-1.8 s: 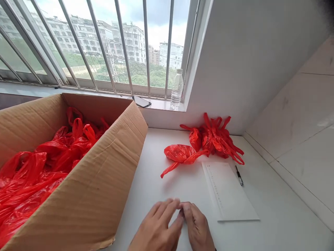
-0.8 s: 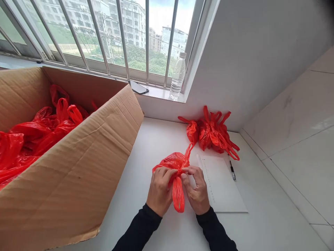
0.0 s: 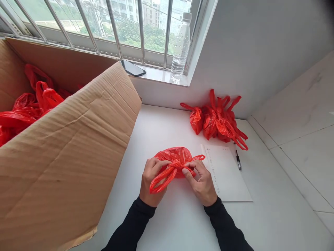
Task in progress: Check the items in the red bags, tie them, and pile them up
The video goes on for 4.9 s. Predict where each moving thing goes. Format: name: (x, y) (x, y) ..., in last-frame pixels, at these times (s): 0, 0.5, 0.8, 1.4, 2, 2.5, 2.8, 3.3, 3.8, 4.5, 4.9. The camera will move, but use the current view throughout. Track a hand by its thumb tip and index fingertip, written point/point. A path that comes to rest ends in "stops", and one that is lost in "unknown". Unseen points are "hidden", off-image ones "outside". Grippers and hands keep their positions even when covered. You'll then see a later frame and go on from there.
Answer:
red plastic bag with items: (174, 162) (178, 166) (175, 166) (175, 166) (173, 174) (174, 176) (176, 182) (171, 177) (174, 171) (171, 170) (175, 170)
left hand: (169, 170)/(173, 165) (169, 169)/(170, 163) (157, 163)/(157, 156) (150, 162)/(146, 160) (167, 171)/(153, 149) (157, 173)/(155, 151) (166, 177)/(172, 177) (167, 171)/(168, 159) (160, 170)/(164, 159) (159, 166)/(156, 155) (164, 166)/(155, 153)
right hand: (186, 170)/(185, 170) (194, 167)/(195, 163) (199, 165)/(201, 156) unknown

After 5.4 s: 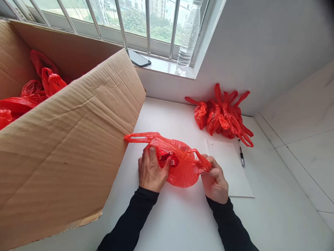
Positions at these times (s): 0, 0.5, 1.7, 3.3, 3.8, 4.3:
red plastic bag with items: (178, 162) (180, 165) (178, 170) outside outside outside
left hand: (167, 157)/(157, 146) (171, 164)/(164, 149) (170, 166)/(141, 145) (193, 225)/(194, 235) unknown
right hand: (207, 169)/(205, 172) (206, 170)/(209, 170) (199, 166)/(196, 155) unknown

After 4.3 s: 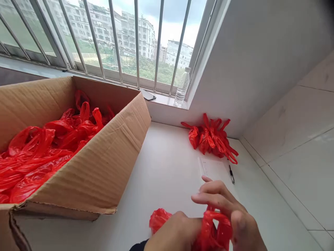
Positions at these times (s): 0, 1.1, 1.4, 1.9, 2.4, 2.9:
red plastic bag with items: (196, 227) (186, 221) (182, 218) (185, 215) (180, 215) (181, 211)
left hand: (223, 245)/(204, 250) (187, 179)/(194, 194) (199, 201)/(187, 202) (183, 197)/(193, 191) (164, 203)/(171, 184) (173, 211)/(179, 190)
right hand: (230, 217)/(194, 203) (209, 199)/(205, 193) (204, 213)/(198, 194) (194, 192)/(183, 183) (200, 187)/(197, 194) (197, 191)/(193, 183)

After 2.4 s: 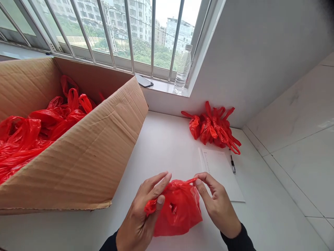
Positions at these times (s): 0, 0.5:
left hand: (159, 197)/(167, 177) (170, 203)/(176, 183)
right hand: (198, 180)/(195, 186) (196, 183)/(192, 174)

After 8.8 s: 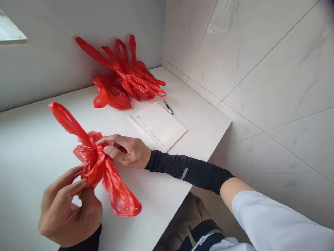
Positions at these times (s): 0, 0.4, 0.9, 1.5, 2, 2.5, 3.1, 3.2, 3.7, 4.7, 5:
red plastic bag with items: (94, 159) (90, 171) (88, 188) (89, 187) (78, 189) (78, 194) (76, 198) (77, 198) (80, 195) (90, 188) (93, 186)
right hand: (105, 153)/(97, 146) (102, 162)/(101, 159) (103, 177)/(91, 169) (105, 169)/(103, 169) (107, 166)/(103, 168) (114, 155)/(112, 150) (112, 157)/(114, 151) (109, 158)/(114, 154) (110, 161)/(110, 159) unknown

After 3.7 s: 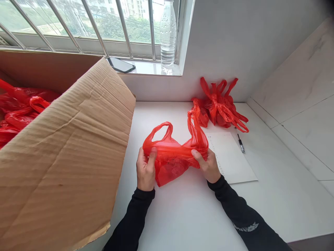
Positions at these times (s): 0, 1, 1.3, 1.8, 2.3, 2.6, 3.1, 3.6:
red plastic bag with items: (173, 159) (181, 159) (183, 160) (177, 165) (177, 163) (176, 163) (175, 176) (179, 168)
left hand: (154, 148)/(156, 146) (192, 182)/(205, 175) (180, 165)/(180, 163) (168, 166)/(164, 176) (163, 153)/(161, 160) (164, 161)/(162, 166) (168, 180)/(169, 190) (171, 166)/(173, 170)

